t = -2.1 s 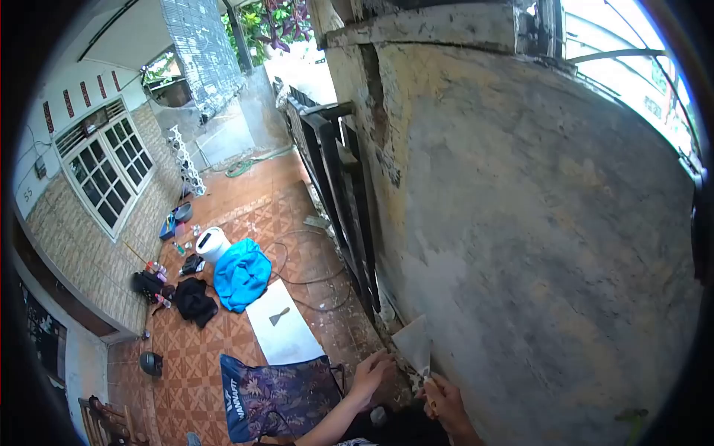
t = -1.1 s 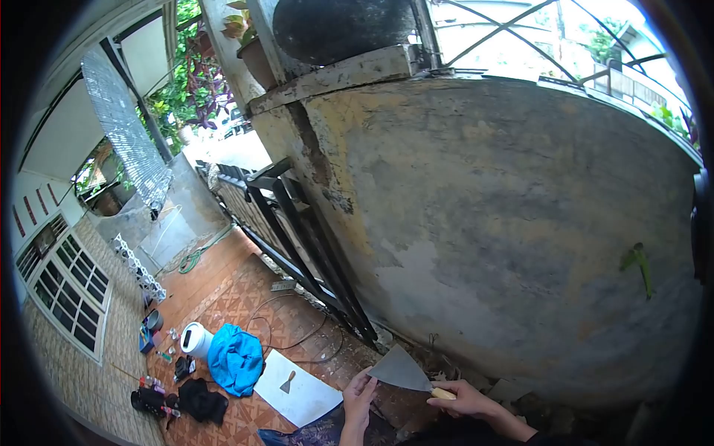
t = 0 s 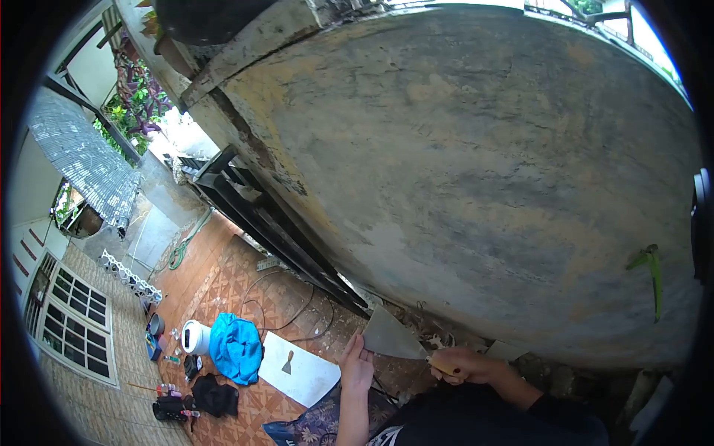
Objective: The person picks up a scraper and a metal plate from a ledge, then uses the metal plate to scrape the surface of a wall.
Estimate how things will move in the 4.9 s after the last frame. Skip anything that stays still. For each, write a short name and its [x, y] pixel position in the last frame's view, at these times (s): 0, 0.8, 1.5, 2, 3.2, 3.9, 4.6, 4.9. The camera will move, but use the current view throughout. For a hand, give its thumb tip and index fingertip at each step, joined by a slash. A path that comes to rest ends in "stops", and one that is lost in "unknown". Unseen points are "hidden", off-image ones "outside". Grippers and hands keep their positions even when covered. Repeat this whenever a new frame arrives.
wide scraper with wooden handle: [397, 339] [427, 267] [442, 297] [495, 234] hidden outside outside outside
rusty rectangular metal plate: [406, 6] [406, 6] [406, 6] [406, 6] [480, 2] outside [179, 211] [267, 224]
left hand: [358, 338]/[360, 330] [433, 278]/[420, 266] [432, 295]/[436, 290] [384, 249]/[398, 224] [463, 8]/outside outside [166, 218]/[165, 206] [223, 255]/[222, 249]
right hand: [433, 360]/[429, 370] [448, 282]/[438, 272] [439, 300]/[434, 282] [533, 313]/[538, 267] unknown

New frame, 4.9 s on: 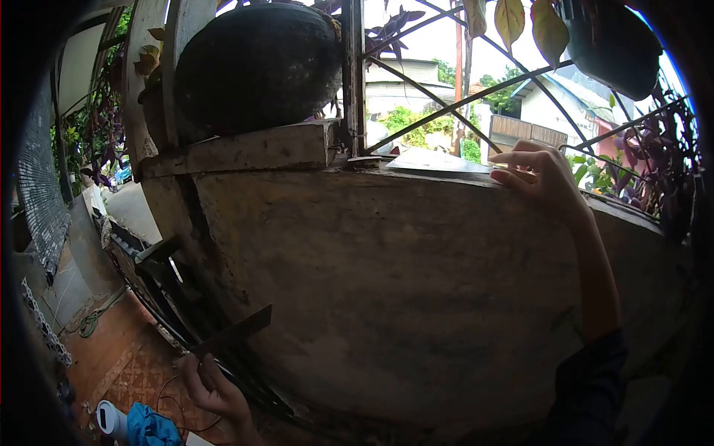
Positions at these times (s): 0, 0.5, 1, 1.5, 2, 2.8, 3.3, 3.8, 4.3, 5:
wide scraper with wooden handle: [446, 163] [450, 190] [450, 190] hidden hidden hidden hidden hidden hidden hidden
rusty rectangular metal plate: [234, 332] [279, 359] [347, 358] [324, 401] [338, 402] [385, 349] [394, 346] [397, 342] [391, 339] [387, 337]
left hand: [201, 359]/[199, 352] [252, 380]/[254, 375] [312, 397]/[318, 393] [316, 407]/[315, 400] [331, 398]/[322, 395] [360, 380]/[350, 366] [369, 368]/[352, 349] [368, 370]/[347, 352] [313, 402]/[297, 389] [287, 415]/[272, 402]
right hand: [496, 178]/[500, 165] [562, 219]/[553, 195] [337, 415]/[331, 394] [340, 398]/[336, 388] [362, 391]/[359, 385] [360, 351]/[355, 341] [358, 353]/[354, 337] [359, 348]/[349, 336] [349, 346]/[340, 342] [344, 347]/[341, 345]

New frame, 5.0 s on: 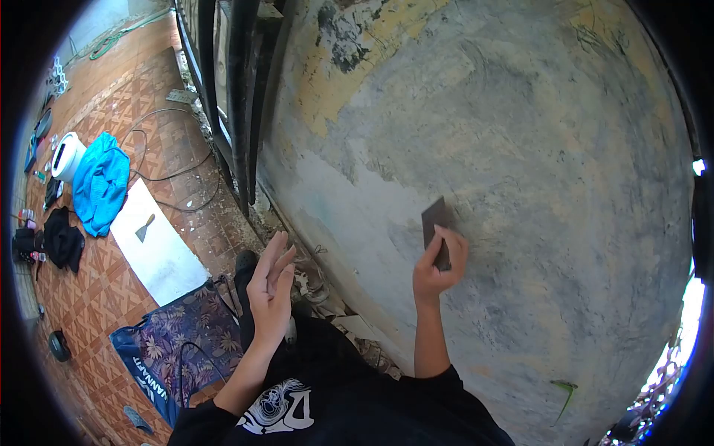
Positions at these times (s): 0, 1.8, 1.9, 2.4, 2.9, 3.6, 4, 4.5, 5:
rusty rectangular metal plate: [436, 231] [459, 259] [458, 266] [440, 248] [440, 248] [435, 238] [442, 245] stops
left hand: [288, 270]/[277, 235] [294, 281]/[283, 249] [296, 287]/[284, 254] [305, 315]/[296, 286] [318, 313]/[313, 285] [315, 310]/[307, 282] [309, 307]/[303, 277] [312, 307]/[305, 277] [302, 314]/[299, 289]
right hand: [441, 235]/[439, 229] [475, 258]/[478, 250] [473, 265]/[475, 256] [442, 254]/[441, 246] [442, 254]/[439, 249] [435, 247]/[434, 243] stops

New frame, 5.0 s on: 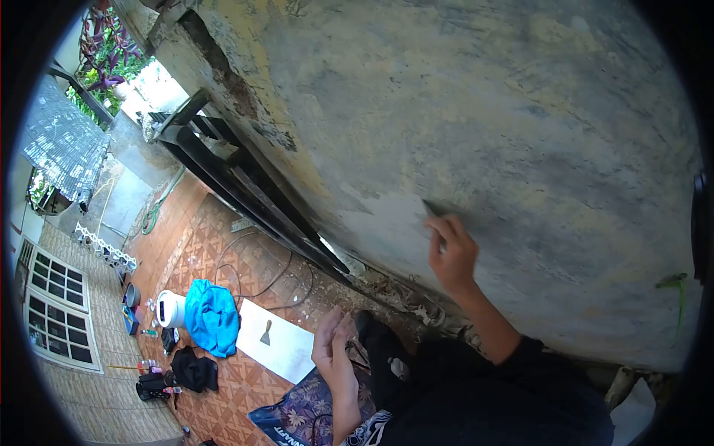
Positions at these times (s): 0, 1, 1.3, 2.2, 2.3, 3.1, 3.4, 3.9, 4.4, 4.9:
rusty rectangular metal plate: [433, 221] [439, 222] [428, 216] [429, 215] [429, 217] [434, 218] [436, 222] [414, 212] [432, 222] [432, 220]
left hand: [338, 328]/[333, 312] [347, 323]/[343, 305] [346, 326]/[342, 308] [346, 322]/[344, 305] [347, 323]/[345, 306] [350, 323]/[348, 306] [349, 323]/[345, 307] [368, 319]/[365, 300] [366, 318]/[364, 301] [347, 294]/[346, 276]
right hand: [434, 229]/[425, 225] [444, 230]/[435, 227] [433, 224]/[425, 221] [434, 222]/[426, 221] [435, 222]/[427, 223] [439, 221]/[432, 222] [440, 226]/[434, 227] [418, 221]/[410, 220] [435, 228]/[427, 228] [436, 216]/[433, 195]

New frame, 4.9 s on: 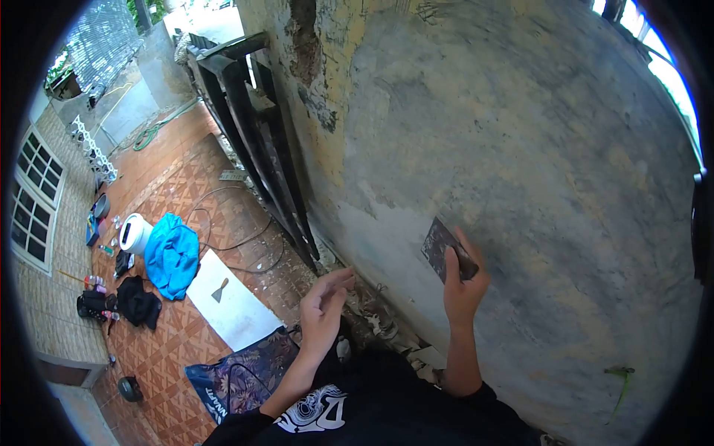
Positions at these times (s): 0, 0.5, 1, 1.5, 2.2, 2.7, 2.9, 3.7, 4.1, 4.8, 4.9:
rusty rectangular metal plate: [447, 251] [475, 239] [383, 212] [368, 198] [372, 197] [372, 194] [372, 195] [375, 193] [372, 195] [362, 238] [359, 257]
left hand: [344, 290]/[348, 272] [350, 233]/[360, 216] [366, 227]/[373, 218] [372, 211]/[372, 203] [379, 221]/[375, 199] [379, 219]/[376, 197] [381, 222]/[377, 198] [379, 218]/[377, 198] [376, 219]/[375, 200] [346, 238]/[350, 225] [328, 250]/[332, 236]
right hand: [452, 249]/[456, 231] [488, 236]/[497, 223] [381, 217]/[384, 204] [372, 209]/[374, 194] [374, 203]/[377, 189] [375, 198]/[377, 185] [374, 199]/[375, 185] [373, 196]/[375, 182] [375, 201]/[377, 187] [363, 236]/[364, 227] [360, 251]/[363, 244]

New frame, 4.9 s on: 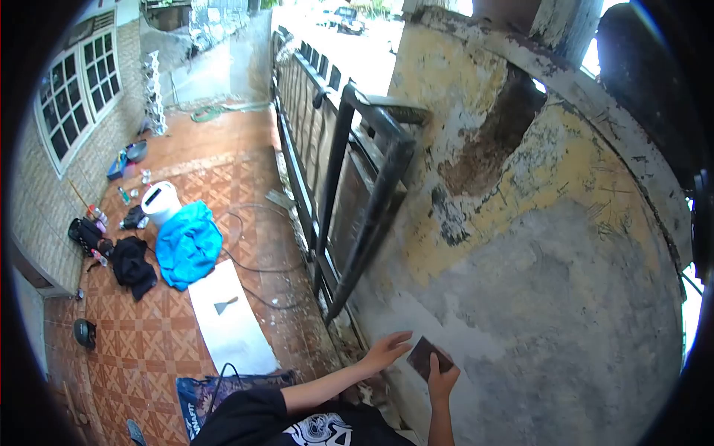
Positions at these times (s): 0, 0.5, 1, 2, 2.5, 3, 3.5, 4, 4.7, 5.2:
rusty rectangular metal plate: [430, 359] [423, 378] [503, 396] [497, 377] [477, 380] [477, 373] [478, 371] [476, 372] [473, 373] [469, 370]
left hand: [409, 347]/[410, 332] [414, 370]/[418, 352] [474, 381]/[483, 356] [460, 419]/[464, 399] [427, 402]/[427, 389] [413, 386]/[414, 376] unknown
right hand: [434, 355]/[436, 349] [429, 374]/[432, 368] [501, 396]/[508, 389] [495, 381]/[502, 369] [477, 382]/[482, 374] [476, 378]/[480, 368] [477, 376]/[481, 366] [472, 380]/[478, 370] [472, 376]/[477, 367] [469, 373]/[473, 366]

